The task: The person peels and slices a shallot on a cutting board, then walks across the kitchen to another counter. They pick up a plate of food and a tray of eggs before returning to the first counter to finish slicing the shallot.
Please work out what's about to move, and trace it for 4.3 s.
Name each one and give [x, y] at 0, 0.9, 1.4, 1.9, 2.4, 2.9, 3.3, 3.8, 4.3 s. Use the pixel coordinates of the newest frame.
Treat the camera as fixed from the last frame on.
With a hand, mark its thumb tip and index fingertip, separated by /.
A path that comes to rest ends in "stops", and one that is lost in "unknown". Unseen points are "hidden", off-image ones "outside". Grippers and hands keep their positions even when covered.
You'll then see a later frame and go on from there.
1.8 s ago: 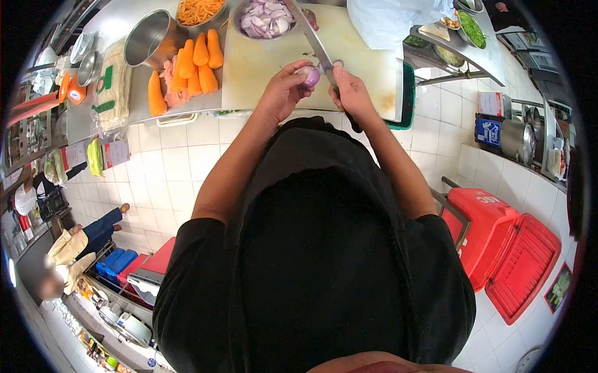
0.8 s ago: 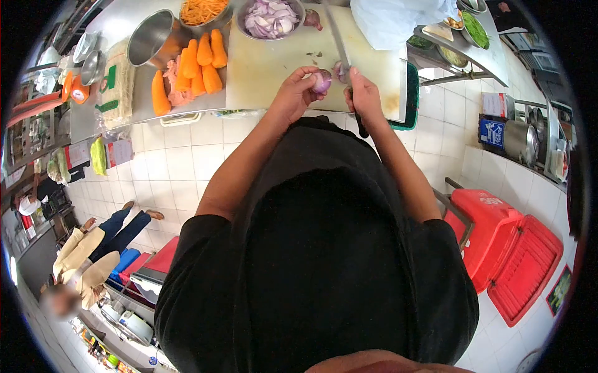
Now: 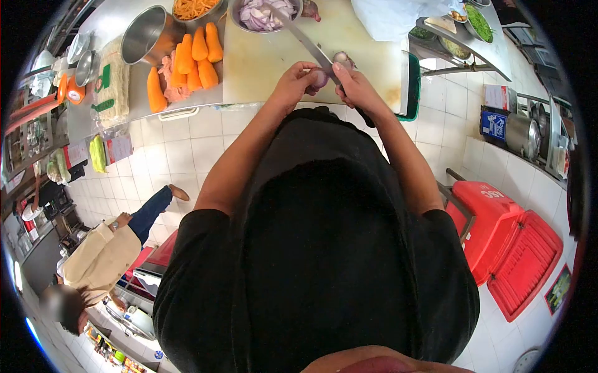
long kitchen knife with black handle: [322, 59] [328, 51] [320, 50] [345, 48] [316, 50] [311, 54] [314, 54] [334, 50] [322, 45]
right hand: [337, 65]/[337, 88] [345, 58]/[334, 70] [333, 59]/[333, 83] [353, 54]/[346, 77] [332, 60]/[333, 80] [331, 61]/[324, 75] [330, 61]/[325, 75] [343, 52]/[338, 81] [339, 51]/[335, 77]

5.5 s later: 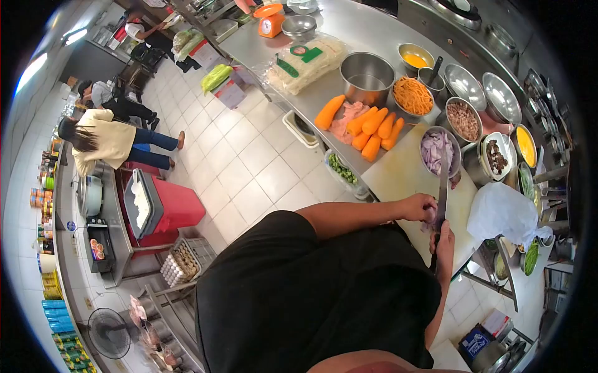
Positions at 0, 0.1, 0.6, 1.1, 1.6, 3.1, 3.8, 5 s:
long kitchen knife with black handle: [441, 207] [439, 205] [452, 215] [453, 212] [456, 212] [444, 209] [453, 216] [456, 221]
purple shallot: [429, 214] [427, 216] [431, 211] [435, 213] [434, 212] [432, 213] [433, 203] [405, 182]
left hand: [431, 219]/[434, 210] [428, 219]/[432, 211] [433, 211]/[435, 203] [435, 210]/[438, 205] [434, 211]/[437, 203] [435, 210]/[436, 206] [431, 196]/[434, 192] [405, 178]/[410, 174]
right hand: [449, 220]/[436, 236] [446, 220]/[434, 235] [456, 226]/[439, 239] [457, 224]/[438, 235] [454, 224]/[440, 228] [444, 222]/[438, 219] [457, 226]/[438, 229] [456, 227]/[445, 229]

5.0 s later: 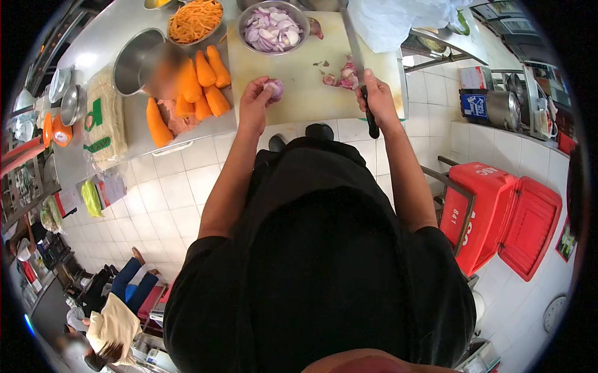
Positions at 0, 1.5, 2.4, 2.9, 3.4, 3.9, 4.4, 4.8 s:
long kitchen knife with black handle: [360, 65] [371, 107] [372, 107] [300, 102] [286, 104] [276, 103] [306, 95] [292, 103]
purple shallot: [273, 90] [266, 90] [257, 87] [252, 88] [249, 88] [251, 87] [261, 87] [260, 88]
pile of shallot peels: [345, 76] [372, 75] hidden hidden hidden hidden hidden hidden
left hand: [269, 87]/[268, 78] [267, 91]/[264, 80] [260, 86]/[255, 78] [256, 89]/[248, 82] [253, 91]/[245, 87] [254, 92]/[246, 85] [262, 88]/[259, 79] [260, 90]/[260, 83]
right hand: [367, 71]/[358, 82] [373, 124]/[374, 131] [375, 125]/[377, 128] [329, 134]/[318, 106] [321, 131]/[302, 104] [310, 130]/[290, 103] [329, 121]/[319, 95] [327, 133]/[307, 105]

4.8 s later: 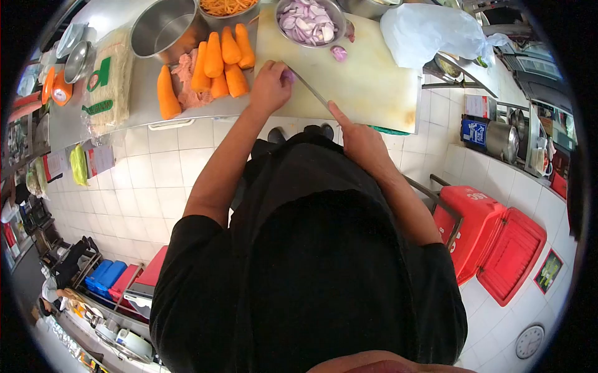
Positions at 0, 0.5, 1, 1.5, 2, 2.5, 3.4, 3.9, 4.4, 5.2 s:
long kitchen knife with black handle: [320, 98] [313, 94] [313, 95] [328, 95] [319, 103] [323, 104] [318, 104] [366, 102] [402, 119] [389, 134]
purple shallot: [287, 76] [289, 75] [287, 77] [288, 80] [289, 87] [295, 87] [291, 86] [317, 76] hidden hidden
left hand: [287, 78]/[288, 71] [287, 78]/[287, 71] [286, 80]/[284, 73] [290, 81]/[286, 74] [288, 86]/[290, 81] [293, 86]/[293, 84] [291, 85]/[292, 82] [318, 93]/[331, 77] [351, 69]/[360, 57] [355, 66]/[360, 57]
right hand: [348, 134]/[334, 103] [339, 128]/[327, 96] [341, 134]/[327, 99] [349, 128]/[342, 98] [346, 138]/[334, 107] [353, 141]/[339, 111] [340, 137]/[332, 106] [388, 133]/[389, 109] [413, 153]/[418, 138] [409, 157]/[405, 144]

